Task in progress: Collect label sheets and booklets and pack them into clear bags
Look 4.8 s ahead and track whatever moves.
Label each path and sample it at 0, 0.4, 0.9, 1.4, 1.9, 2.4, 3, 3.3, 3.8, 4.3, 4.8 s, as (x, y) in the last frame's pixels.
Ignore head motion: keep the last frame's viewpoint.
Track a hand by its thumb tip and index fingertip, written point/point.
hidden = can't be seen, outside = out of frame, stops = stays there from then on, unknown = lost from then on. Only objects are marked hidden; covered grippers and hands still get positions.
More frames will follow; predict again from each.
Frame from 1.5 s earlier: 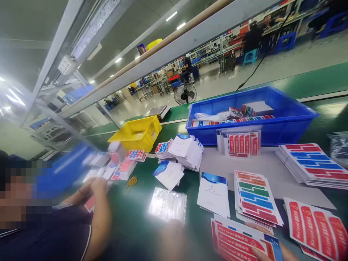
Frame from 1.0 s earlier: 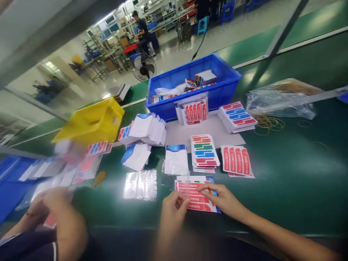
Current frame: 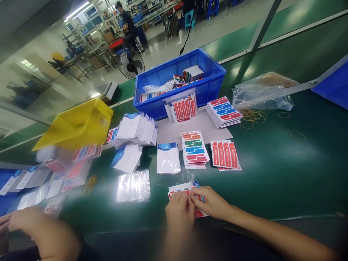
stack of label sheets with booklet: (188, 198) (189, 196) (193, 195) (209, 187) (211, 190) (213, 204) (212, 202) (204, 202) (190, 197) (202, 196) (194, 181)
clear plastic bag: (184, 183) (183, 195) (171, 197) (140, 198) (168, 198) (171, 199) (172, 197) (172, 194) (187, 198) (202, 197) (194, 181)
left hand: (186, 197)/(189, 205) (186, 210)/(189, 218) (171, 200)/(173, 209) (146, 201)/(148, 207) (182, 196)/(186, 204) (190, 196)/(193, 203) (192, 195)/(196, 199) (194, 197)/(198, 202) (201, 204)/(206, 211) (188, 183)/(191, 186) (181, 169)/(179, 175)
right hand: (191, 197)/(195, 206) (193, 196)/(196, 203) (199, 191)/(201, 199) (218, 190)/(227, 165) (222, 188)/(221, 169) (217, 199)/(213, 183) (217, 196)/(212, 182) (211, 200)/(203, 182) (203, 202)/(199, 192) (204, 179)/(205, 185) (209, 164)/(210, 170)

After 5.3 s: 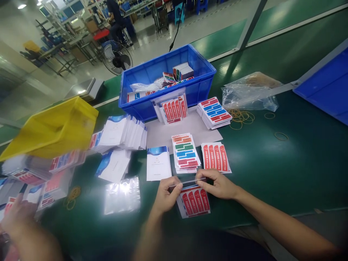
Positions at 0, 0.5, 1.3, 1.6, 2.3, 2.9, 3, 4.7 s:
stack of label sheets with booklet: (194, 201) (198, 206) (199, 210) (199, 210) (177, 121) (164, 117) stops
clear plastic bag: (194, 199) (198, 205) (199, 208) (199, 209) (177, 121) (164, 117) stops
white and blue booklet: (158, 162) (158, 162) (158, 162) (158, 162) (158, 162) (157, 163) (159, 172) (162, 175)
multicolored label sheet: (185, 151) (185, 151) (185, 151) (185, 151) (185, 151) (185, 151) (185, 151) (180, 185)
left hand: (183, 184)/(181, 193) (188, 189)/(185, 196) (191, 190)/(189, 192) (191, 191)/(190, 195) (150, 169)/(148, 163) (137, 169)/(140, 164) (135, 168)/(139, 164) (155, 168)/(159, 165)
right hand: (197, 182)/(200, 187) (195, 189)/(196, 191) (192, 190)/(194, 193) (192, 190)/(194, 195) (184, 117)/(185, 122) (161, 191)/(152, 170) (164, 184)/(153, 178) (182, 163)/(191, 162)

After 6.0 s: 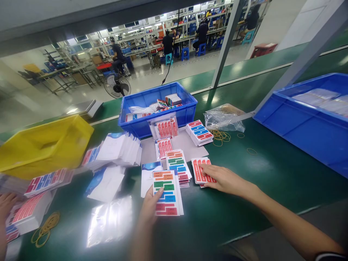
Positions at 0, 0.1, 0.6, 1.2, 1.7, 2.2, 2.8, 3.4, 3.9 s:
stack of label sheets with booklet: (164, 148) (164, 148) (164, 148) (161, 149) (161, 150) (168, 131) stops
clear plastic bag: (164, 148) (164, 148) (164, 148) (161, 149) (161, 150) (168, 131) stops
multicolored label sheet: (165, 193) (167, 193) (170, 209) hidden hidden hidden hidden hidden hidden
red label sheet: (202, 170) (202, 170) (163, 187) (161, 188) (160, 188) (159, 188) (163, 192) (184, 214) (177, 218)
left hand: (163, 187)/(163, 182) (164, 187)/(164, 182) (161, 185)/(162, 178) (160, 188)/(158, 177) (160, 187)/(161, 178) (161, 189)/(158, 177) (165, 191)/(164, 184) (172, 223)/(176, 224) (150, 221)/(148, 213)
right hand: (205, 184)/(200, 173) (204, 174)/(200, 171) (170, 195)/(165, 193) (167, 144)/(170, 147) (164, 144)/(166, 146) (173, 133)/(175, 130) (172, 137)/(174, 131) (187, 223)/(176, 205) (182, 214)/(179, 218)

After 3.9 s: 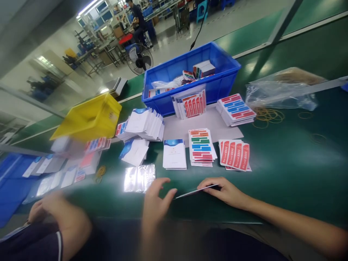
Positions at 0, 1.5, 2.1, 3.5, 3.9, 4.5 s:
red label sheet: (197, 191) (198, 201) (195, 199) (197, 198) (209, 189) (214, 199)
clear plastic bag: (140, 178) (191, 183) (190, 182) (173, 193) (139, 202) (174, 190)
left hand: (171, 187)/(169, 181) (196, 198)/(192, 206) (196, 199)/(200, 201) (175, 197)/(175, 208) (147, 198)/(149, 205) (189, 192)/(192, 200)
right hand: (203, 189)/(198, 191) (196, 196)/(194, 201) (198, 194)/(199, 202) (202, 193)/(201, 197) (214, 193)/(209, 172) (218, 201)/(211, 194)

